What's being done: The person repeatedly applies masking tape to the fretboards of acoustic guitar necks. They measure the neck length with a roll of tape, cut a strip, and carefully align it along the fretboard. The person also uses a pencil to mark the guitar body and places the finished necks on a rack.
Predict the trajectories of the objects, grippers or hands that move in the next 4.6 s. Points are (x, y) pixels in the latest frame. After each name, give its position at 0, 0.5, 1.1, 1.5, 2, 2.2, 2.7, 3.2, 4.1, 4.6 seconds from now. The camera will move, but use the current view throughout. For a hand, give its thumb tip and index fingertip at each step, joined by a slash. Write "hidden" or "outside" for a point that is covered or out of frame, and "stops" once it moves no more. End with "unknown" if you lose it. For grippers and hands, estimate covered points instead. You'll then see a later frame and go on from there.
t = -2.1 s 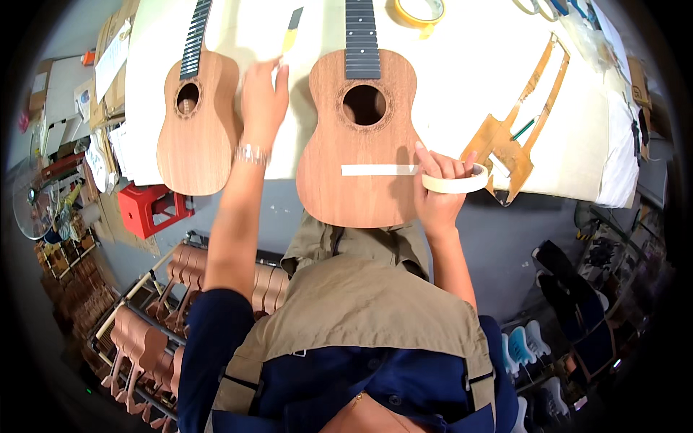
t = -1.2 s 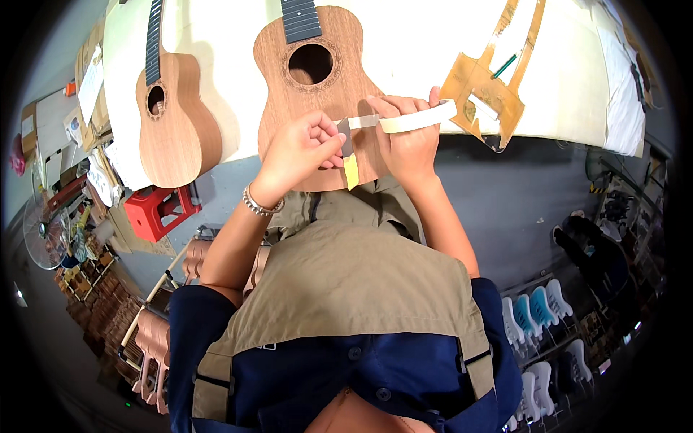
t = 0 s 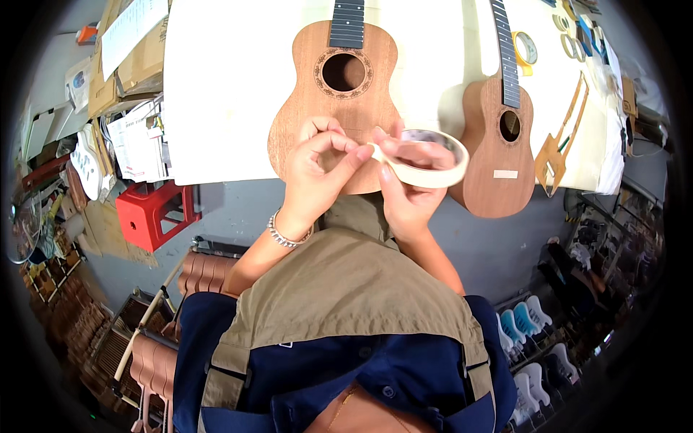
wooden ukulele with dark fretboard: (343, 73) (343, 73) (343, 73) (343, 73) (343, 73) (343, 73) (343, 73) (343, 73) (343, 73) (277, 91)
blade with yellow taped handle: (220, 107) (234, 109) (234, 109) (234, 109) (234, 109) (234, 109) (229, 101) (357, 157) (256, 40) (257, 39)
cream masking tape roll: (427, 158) (459, 144) (430, 159) (429, 146) (421, 145) (421, 145) (419, 142) (414, 141) (550, 88) (558, 94)
left hand: (366, 156)/(357, 151) (312, 138)/(309, 139) (354, 148)/(342, 145) (320, 141)/(309, 141) (320, 140)/(308, 135) (327, 147)/(334, 121) (230, 104)/(217, 98) (352, 146)/(342, 150) (248, 30)/(240, 27) (300, 5)/outside
right hand: (387, 169)/(424, 143) (476, 152)/(489, 123) (429, 185)/(451, 136) (399, 137)/(424, 104) (391, 136)/(397, 104) (390, 136)/(394, 105) (391, 136)/(389, 108) (382, 137)/(379, 113) (545, 95)/(553, 85) (506, 26)/(503, 20)

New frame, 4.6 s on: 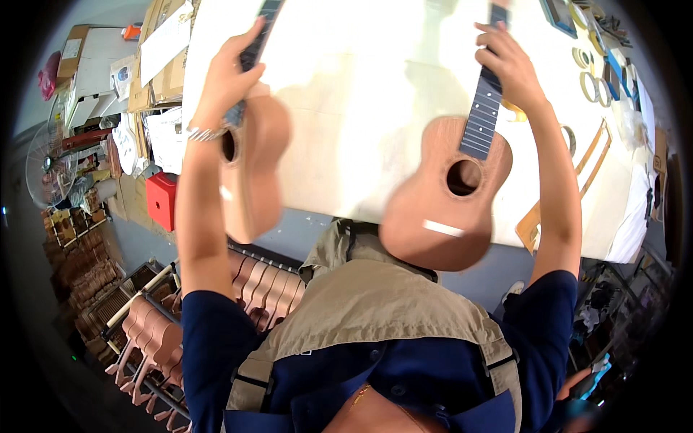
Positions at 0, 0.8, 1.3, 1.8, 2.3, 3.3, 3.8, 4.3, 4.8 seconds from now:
wooden ukulele with dark fretboard: (466, 173) (319, 17) stops
wooden ukulele with dark fretboard: (240, 141) (221, 138) stops
blade with yellow taped handle: (247, 82) (249, 81) (249, 81) (249, 81) (249, 81) (249, 81) (245, 61) (356, 181) (360, 169)
yellow masking tape roll: (511, 106) (522, 93) (424, 151) (456, 192) (455, 197) (437, 197) (434, 196) (431, 195) (384, 235)
left hand: (262, 63)/(262, 23) (293, 164)/(314, 148) (370, 171)/(372, 140) (224, 141)/(222, 140) (234, 133)/(220, 117) (367, 193)/(374, 152) (244, 65)/(237, 66) (355, 184)/(351, 163) (357, 183)/(358, 153)
right hand: (492, 62)/(484, 56) (517, 111)/(527, 110) (390, 156)/(419, 125) (458, 201)/(482, 174) (432, 183)/(481, 174) (411, 173)/(443, 160) (406, 173)/(433, 159) (401, 172)/(422, 156) (344, 215)/(350, 192)

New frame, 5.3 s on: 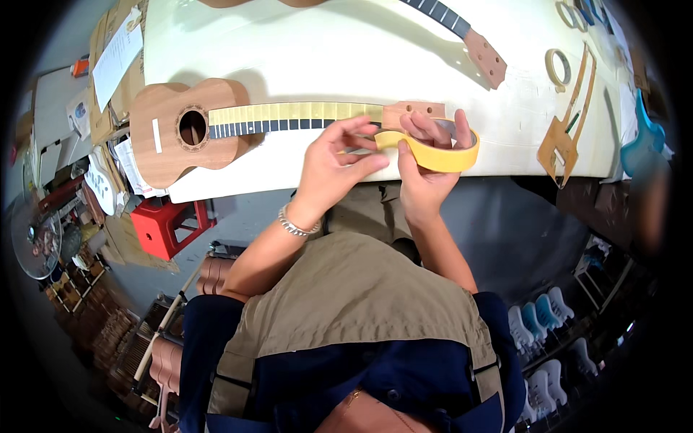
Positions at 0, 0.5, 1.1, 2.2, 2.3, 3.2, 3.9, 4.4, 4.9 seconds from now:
blade with yellow taped handle: (360, 136) (347, 149) (347, 149) (349, 151) (343, 168) (373, 124) (368, 61) stops
yellow masking tape roll: (440, 146) (464, 129) (464, 132) (450, 131) (450, 132) (458, 166) (557, 113) (521, 90) (519, 87)
left hand: (383, 155)/(370, 132) (216, 123)/(211, 120) (217, 125)/(207, 118) (340, 160)/(340, 150) (342, 166)/(338, 161) (372, 133)/(363, 97) outside outside outside
right hand: (403, 147)/(456, 109) (434, 124)/(457, 96) (434, 121)/(470, 104) (418, 115)/(460, 96) (418, 117)/(457, 98) (403, 151)/(394, 147) (579, 137)/(577, 110) (501, 73)/(534, 73) (496, 67)/(541, 76)

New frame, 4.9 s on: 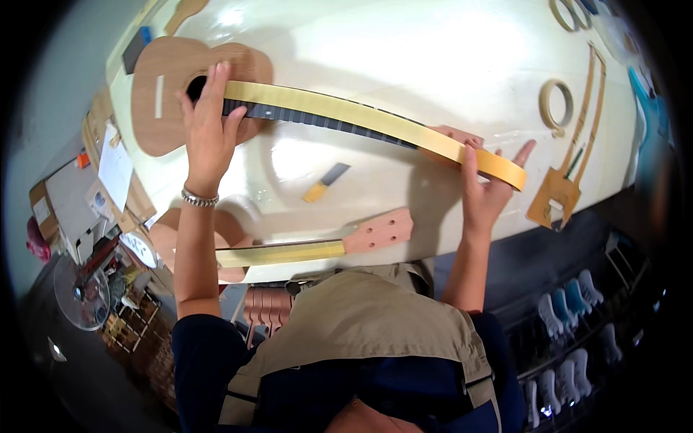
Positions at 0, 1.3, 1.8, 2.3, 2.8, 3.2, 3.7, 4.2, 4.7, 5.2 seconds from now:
blade with yellow taped handle: (326, 182) (404, 142) (405, 133) (389, 149) (373, 164) (373, 164) (373, 164) (375, 160) (403, 138) (403, 130)
yellow masking tape roll: (497, 168) (487, 165) (464, 214) (447, 170) (490, 168) (491, 166) (484, 163) (482, 166) (480, 164) (400, 219)
left hand: (244, 104)/(222, 66) (409, 149)/(406, 109) (406, 149)/(407, 115) (371, 169)/(361, 165) (230, 92)/(226, 85) (221, 88)/(201, 68) (280, 136)/(235, 85) (362, 168)/(364, 157) (408, 153)/(400, 108) (407, 149)/(406, 109)
right hand: (469, 149)/(529, 141) (458, 144)/(496, 126) (409, 215)/(408, 199) (492, 207)/(499, 158) (458, 148)/(482, 132) (463, 146)/(481, 134) (450, 140)/(506, 135) (467, 153)/(502, 131) (458, 152)/(490, 128) (379, 197)/(390, 175)

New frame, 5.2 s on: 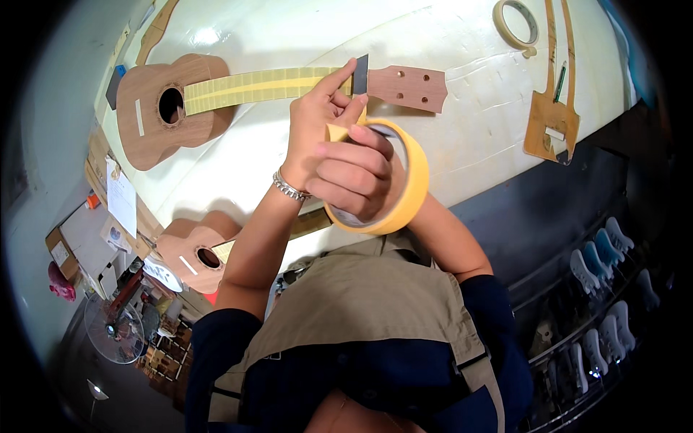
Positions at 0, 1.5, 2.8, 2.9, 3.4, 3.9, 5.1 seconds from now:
wooden ukulele with dark fretboard: (178, 104) (217, 265) (290, 410) (291, 410) (311, 398) (311, 399) hidden
wooden ukulele with dark fretboard: (211, 257) (186, 309) (306, 411) (309, 410) (328, 399) (324, 393) hidden
blade with yellow taped handle: (361, 89) (348, 182) stops
yellow masking tape roll: (377, 175) (436, 37) stops
wooden ukulele with dark fretboard: hidden hidden hidden hidden (292, 405) (296, 401) (313, 390)
wooden ukulele with dark fretboard: hidden hidden hidden hidden (279, 404) (281, 403) (330, 394)
left hand: (363, 103)/(351, 65) (97, 381)/(86, 368) outside outside outside/(327, 428) (287, 428)/outside (304, 426)/(278, 420)

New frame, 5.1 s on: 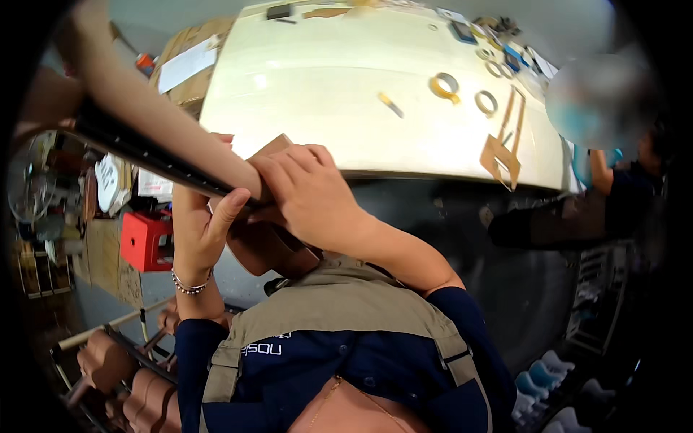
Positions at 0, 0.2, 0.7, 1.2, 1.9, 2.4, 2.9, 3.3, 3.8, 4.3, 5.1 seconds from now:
blade with yellow taped handle: (390, 104) (390, 104) (390, 104) (387, 92) (375, 92) stops
wooden ukulele with dark fretboard: (247, 233) (320, 173) (313, 119) (321, 97) stops
wooden ukulele with dark fretboard: (284, 222) (428, 171) (444, 143) (435, 115) stops
tan forked marking template: (501, 155) (501, 155) (501, 155) (501, 155) (503, 154) (432, 120) (436, 132) (432, 139) (433, 137) (344, 108) (318, 116)
green pencil: (507, 137) (507, 137) (507, 137) (511, 146) (518, 158) (446, 114) (469, 134) (461, 141) (470, 135) (393, 99) (331, 122)
left hand: (241, 188)/(222, 152) (268, 72)/(278, 46) (330, 51)/(330, 57) (374, 112)/(370, 103) (411, 171)/(394, 147) (434, 198)/(414, 150) (429, 199)/(419, 160) (430, 201)/(419, 162) (428, 197)/(418, 156) (284, 150)/(264, 126) (310, 182)/(305, 140)
right hand: (257, 211)/(256, 164) (433, 137)/(440, 122) (439, 92)/(431, 98) (501, 125)/(497, 133) (501, 170)/(512, 161) (433, 133)/(440, 117) (449, 144)/(448, 135) (447, 153)/(450, 151) (462, 139)/(468, 141) (384, 105)/(395, 113) (331, 144)/(331, 130)

